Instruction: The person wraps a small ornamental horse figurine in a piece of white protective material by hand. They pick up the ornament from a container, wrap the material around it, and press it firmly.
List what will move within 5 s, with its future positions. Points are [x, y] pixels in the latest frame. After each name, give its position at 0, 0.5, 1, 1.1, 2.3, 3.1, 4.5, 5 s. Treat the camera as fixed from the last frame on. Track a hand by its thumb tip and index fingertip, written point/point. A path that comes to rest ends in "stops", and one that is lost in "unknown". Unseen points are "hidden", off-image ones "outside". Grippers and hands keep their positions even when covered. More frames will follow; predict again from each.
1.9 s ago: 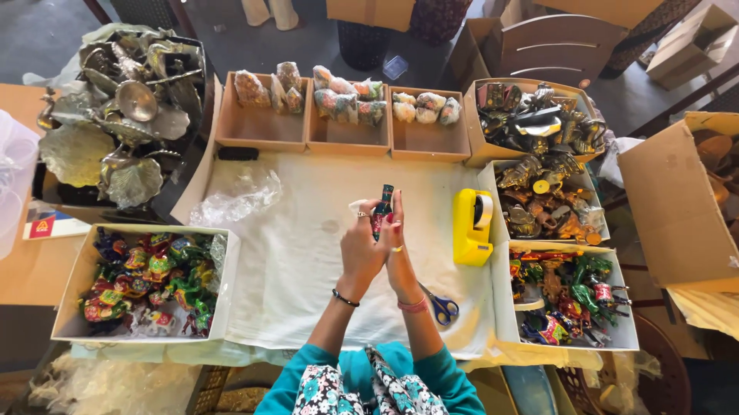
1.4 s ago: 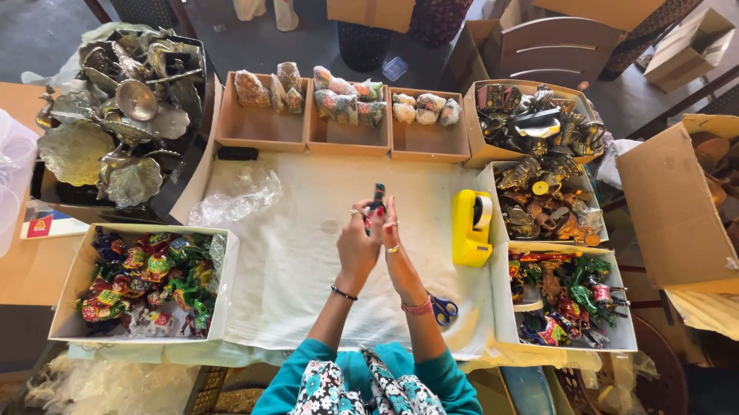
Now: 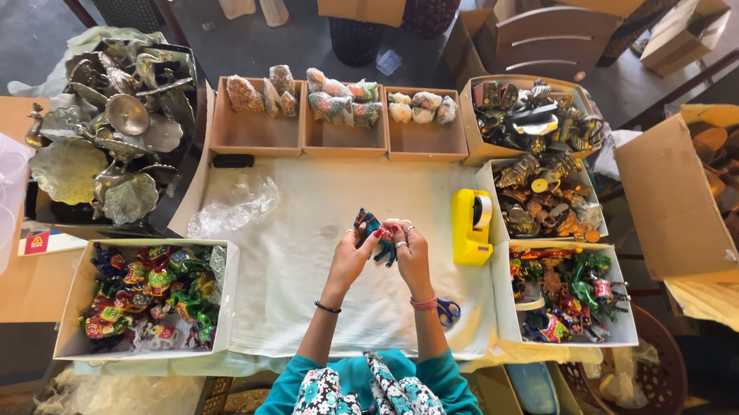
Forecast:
teal and red painted horse figurine: [375, 235] [351, 230] [357, 235] [357, 229] [347, 216] [346, 212] [345, 219] [370, 208]
small white wrapping cloth: [389, 232] [371, 216] [377, 217] [381, 216] [366, 192] [367, 191] [362, 197] [346, 221]
left hand: [375, 233]/[373, 231] [360, 232]/[356, 232] [366, 233]/[361, 227] [366, 228]/[361, 221] [336, 222]/[349, 217] [339, 222]/[350, 222] [327, 215]/[350, 215] [338, 209]/[358, 199]
right hand: [393, 227]/[383, 223] [359, 237]/[367, 214] [379, 234]/[379, 216] [382, 233]/[385, 212] [360, 217]/[368, 191] [355, 221]/[370, 189] [359, 218]/[366, 190] [355, 232]/[346, 217]

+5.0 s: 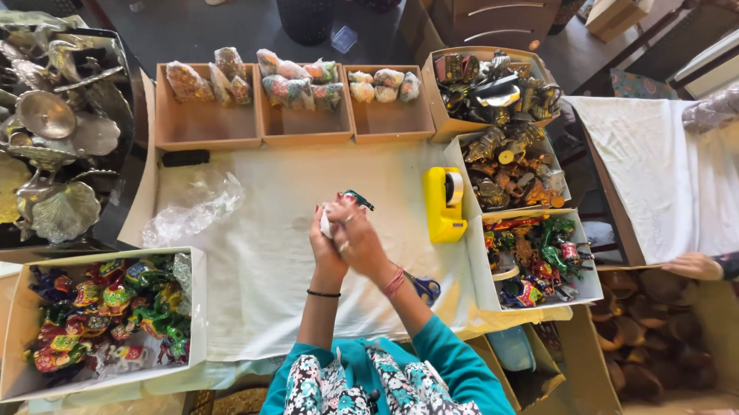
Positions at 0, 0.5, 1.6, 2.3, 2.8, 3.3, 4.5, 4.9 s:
teal and red painted horse figurine: [352, 203] [343, 227] hidden [328, 219] [315, 224] [328, 213] [321, 221] [320, 224]
small white wrapping cloth: [330, 220] [345, 203] [322, 206] [325, 183] [323, 186] [306, 210] [329, 197] [365, 189]
left hand: [319, 207]/[339, 195] [332, 208]/[346, 198] [306, 207]/[330, 188] [302, 206]/[324, 187] [290, 208]/[319, 187] [287, 207]/[311, 185] [290, 205]/[327, 185] [290, 206]/[328, 184]
right hand: [341, 230]/[329, 216] [343, 202]/[339, 180] [326, 205]/[332, 170] [339, 174]/[340, 150] [321, 195]/[318, 171] [304, 215]/[298, 191] [318, 205]/[319, 174] [311, 209]/[317, 171]

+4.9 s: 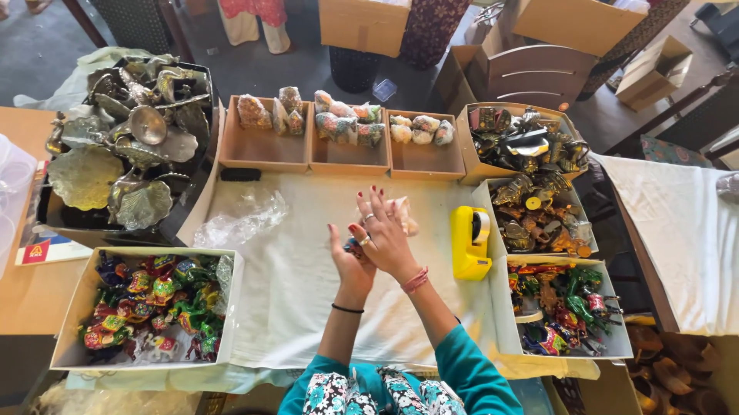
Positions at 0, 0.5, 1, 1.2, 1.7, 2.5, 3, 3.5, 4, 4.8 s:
teal and red painted horse figurine: [354, 246] [347, 250] [372, 224] [357, 248] [363, 236] [349, 250] [346, 247] [349, 249] [357, 249] [370, 233]
small white wrapping cloth: [401, 216] [383, 217] [347, 236] [366, 215] [376, 237] [366, 231] [361, 230] [361, 223] [372, 219] [394, 237]
left hand: [330, 225]/[365, 210] [326, 232]/[351, 212] [327, 229]/[358, 215] [338, 226]/[364, 217] [333, 231]/[359, 217] [339, 233]/[357, 226] [333, 233]/[348, 218] [343, 236]/[357, 225] [341, 238]/[353, 227] [340, 228]/[364, 220]
right hand: [350, 229]/[359, 196] [341, 254]/[343, 219] [348, 258]/[350, 226] [366, 243]/[359, 215] [375, 248]/[376, 239] [369, 257]/[365, 236] [363, 254]/[362, 236] [365, 249]/[357, 227] [378, 235]/[380, 212] [399, 229]/[395, 241]

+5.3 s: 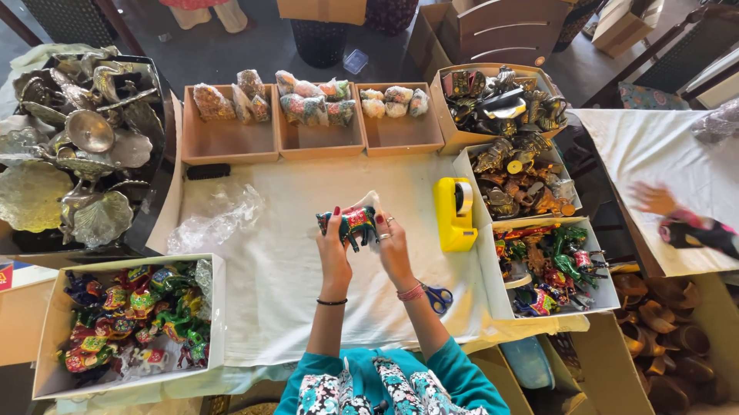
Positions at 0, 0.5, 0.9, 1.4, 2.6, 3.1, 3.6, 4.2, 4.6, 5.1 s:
teal and red painted horse figurine: [351, 224] [349, 229] [348, 229] [344, 223] [359, 226] [365, 226] [367, 225] [348, 224] [355, 231] [357, 242]
small white wrapping cloth: [369, 207] [366, 237] [367, 235] [376, 205] [360, 207] [380, 223] [376, 222] [355, 227] [369, 205] [375, 227]
left hand: [334, 214]/[349, 210] [328, 217]/[341, 216] [329, 215]/[340, 215] [318, 213]/[333, 210] [333, 215]/[348, 196] [349, 214]/[358, 225] [357, 217]/[364, 232] [326, 216]/[339, 227] [340, 216]/[350, 228] [349, 223]/[350, 239]
right hand: [386, 214]/[373, 225] [376, 221]/[367, 230] [373, 218]/[362, 229] [382, 217]/[378, 210] [358, 226]/[357, 220] [367, 215]/[368, 224] [373, 223]/[381, 227] [362, 241]/[355, 231] [395, 213]/[387, 207] [386, 217]/[382, 210]

